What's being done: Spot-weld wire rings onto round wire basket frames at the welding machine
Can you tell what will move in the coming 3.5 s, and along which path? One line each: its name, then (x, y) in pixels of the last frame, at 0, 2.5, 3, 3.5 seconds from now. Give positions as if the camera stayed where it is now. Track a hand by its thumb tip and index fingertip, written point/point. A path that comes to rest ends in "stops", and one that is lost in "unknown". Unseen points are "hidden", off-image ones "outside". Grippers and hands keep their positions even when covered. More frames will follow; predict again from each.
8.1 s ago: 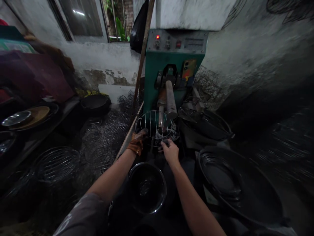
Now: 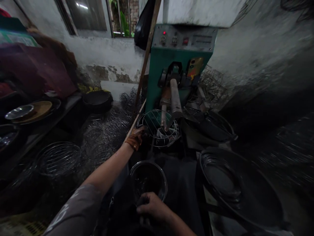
right hand: (135, 212)/(138, 207) (141, 197)/(137, 192) (137, 192)/(136, 188) (140, 198)/(142, 197)

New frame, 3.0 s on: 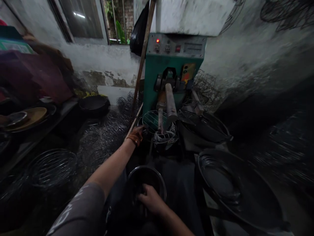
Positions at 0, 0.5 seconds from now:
right hand: (135, 200)/(133, 196) (138, 207)/(140, 205)

